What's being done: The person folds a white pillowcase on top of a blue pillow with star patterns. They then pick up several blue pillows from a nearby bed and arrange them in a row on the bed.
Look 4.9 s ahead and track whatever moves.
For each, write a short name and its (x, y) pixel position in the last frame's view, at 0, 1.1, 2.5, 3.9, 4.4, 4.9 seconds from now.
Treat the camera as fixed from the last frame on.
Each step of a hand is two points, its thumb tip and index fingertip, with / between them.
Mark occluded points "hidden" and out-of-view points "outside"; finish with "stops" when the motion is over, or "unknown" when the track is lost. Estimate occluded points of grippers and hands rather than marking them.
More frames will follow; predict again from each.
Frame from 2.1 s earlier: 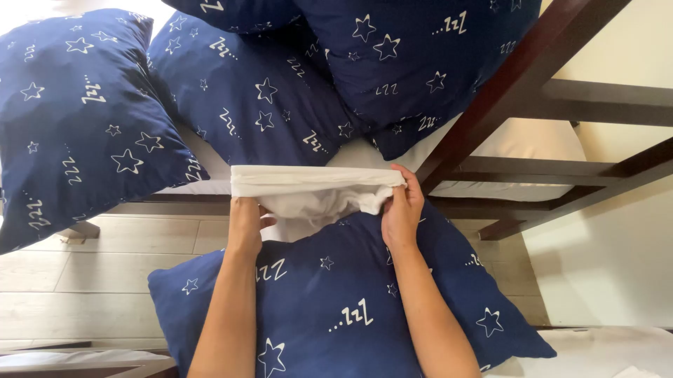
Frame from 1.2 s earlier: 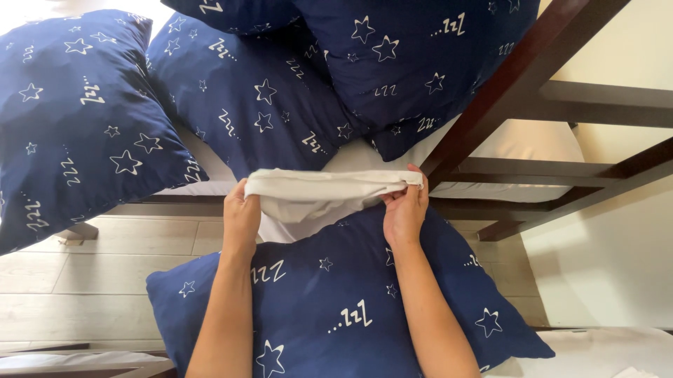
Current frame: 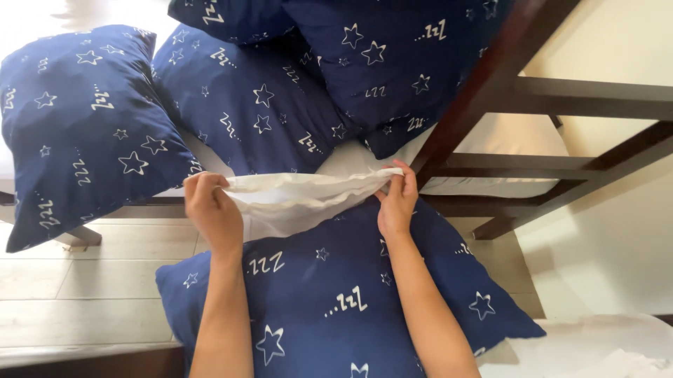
white pillowcase: (305, 200) (269, 218) (308, 211) (300, 210) (292, 213) (285, 212)
left hand: (215, 193)/(225, 184) (223, 189)/(231, 182) (221, 194)/(220, 191) (215, 191)/(224, 193) (211, 200)/(205, 198) (185, 199)/(193, 210)
right hand: (396, 171)/(392, 161) (348, 207)/(341, 195) (406, 187)/(381, 177) (391, 186)/(374, 181) (368, 194)/(366, 174) (379, 191)/(382, 181)

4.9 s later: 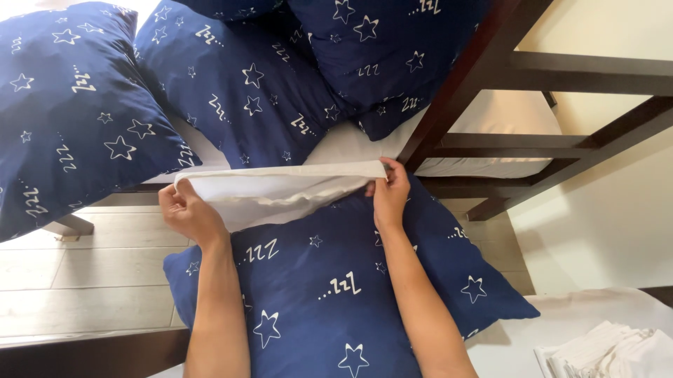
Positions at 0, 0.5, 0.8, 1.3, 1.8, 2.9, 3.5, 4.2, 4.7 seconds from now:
white pillowcase: (282, 192) (280, 188) (274, 153) (365, 293) (351, 255) (360, 277) (328, 189) (311, 115) (345, 286)
left hand: (181, 180)/(189, 191) (174, 183)/(176, 179) (126, 148)/(106, 146) (102, 315)/(82, 306) (202, 224)/(198, 210) (205, 368)/(221, 351) (208, 219)/(187, 174) (147, 55)/(105, 15) (225, 363)/(197, 338)
right hand: (376, 169)/(378, 159) (378, 169)/(370, 156) (411, 120)/(417, 95) (629, 333)/(612, 296) (507, 175)/(491, 169) (528, 285)/(531, 285) (500, 207)/(488, 173) (475, 82)/(486, 65) (478, 320)/(462, 294)

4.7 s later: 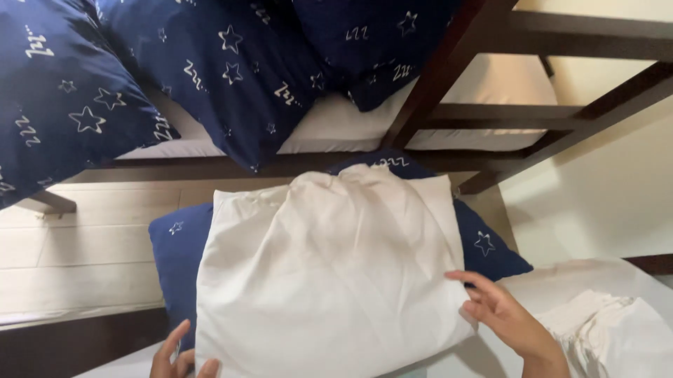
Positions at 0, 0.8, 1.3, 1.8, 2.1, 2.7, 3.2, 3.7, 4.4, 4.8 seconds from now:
white pillowcase: (331, 273) (327, 282) (322, 283) (322, 274) (324, 275) (322, 281) (326, 274) (333, 277) (338, 273) (347, 274)
left hand: (210, 352)/(182, 328) (216, 206)/(216, 199) (222, 214)/(203, 196) (199, 203)/(198, 184) (215, 216)/(203, 189) (245, 231)/(232, 204) outside/(260, 349) outside/(197, 351) (231, 377)/(216, 358) (232, 377)/outside
right hand: (462, 303)/(447, 278) (454, 201)/(449, 190) (427, 212)/(427, 201) (458, 166)/(453, 164) (428, 173)/(435, 165) (389, 222)/(390, 196) (434, 344)/(432, 305) (497, 316)/(492, 296) (479, 314)/(474, 296) (486, 338)/(480, 341)

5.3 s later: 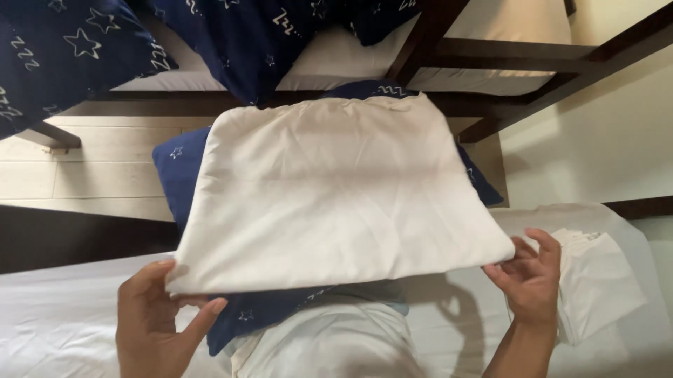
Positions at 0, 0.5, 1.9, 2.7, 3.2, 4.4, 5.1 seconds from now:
white pillowcase: (336, 197) (321, 58) (321, 150) (324, 132) (317, 175) (315, 167) (313, 175)
left hand: (215, 297)/(169, 260) (123, 85)/(104, 58) (258, 133)/(228, 90) (181, 148)/(168, 130) (216, 161)/(192, 142) (218, 206)/(234, 179) (210, 235)/(226, 203)
right hand: (496, 260)/(518, 237) (553, 57)/(582, 25) (405, 114)/(419, 91) (475, 138)/(468, 131) (414, 151)/(423, 132) (436, 182)/(419, 164) (418, 214)/(419, 186)

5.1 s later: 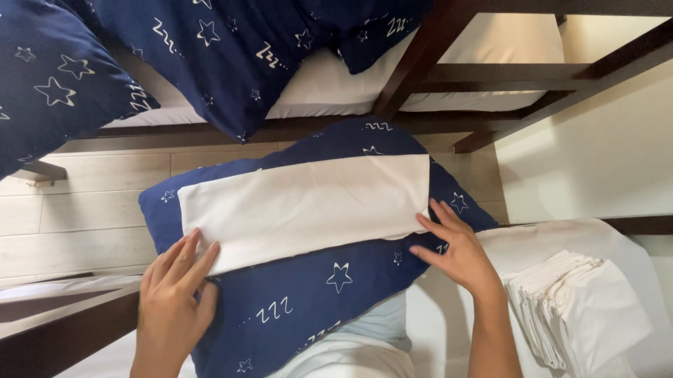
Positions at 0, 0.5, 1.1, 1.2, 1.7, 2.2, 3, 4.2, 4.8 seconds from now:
white pillowcase: (307, 210) (308, 207) (310, 208) (307, 204) (307, 208) (307, 210) (283, 203) (275, 211) (269, 209)
left hand: (200, 280)/(216, 246) (292, 205)/(279, 170) (258, 210)/(230, 177) (294, 205)/(279, 166) (234, 225)/(199, 195) (328, 247)/(304, 202) (276, 220)/(259, 177) (320, 239)/(269, 160) (295, 226)/(263, 160)
right hand: (417, 245)/(418, 216) (314, 205)/(319, 171) (368, 194)/(376, 161) (314, 203)/(314, 168) (389, 200)/(403, 173) (413, 219)/(425, 222) (329, 231)/(350, 185) (299, 234)/(345, 186) (305, 230)/(329, 188)

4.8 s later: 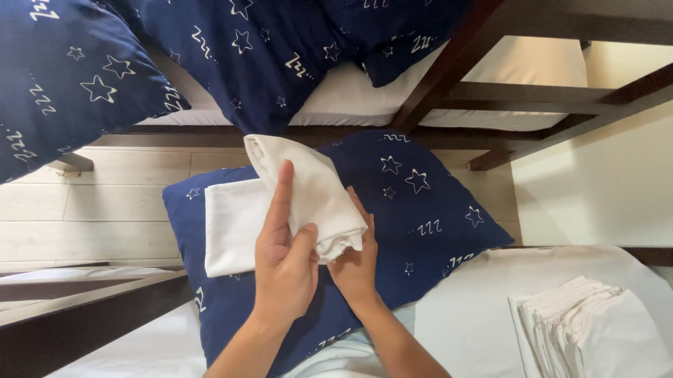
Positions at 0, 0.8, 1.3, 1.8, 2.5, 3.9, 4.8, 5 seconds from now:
white pillowcase: (289, 213) (272, 231) (269, 226) (268, 220) (269, 232) (286, 209) (287, 214) (287, 214)
left hand: (316, 231)/(289, 166) (224, 259)/(221, 216) (223, 249)/(213, 217) (270, 233)/(249, 201) (222, 213)/(206, 212) (246, 259)/(252, 238) (248, 270)/(250, 250) (233, 236)/(213, 220)
right hand: (320, 236)/(347, 196) (338, 262)/(315, 220) (324, 259)/(298, 238) (281, 230)/(287, 186) (320, 215)/(348, 181) (341, 251)/(328, 227) (350, 250)/(333, 226) (341, 249)/(333, 220)

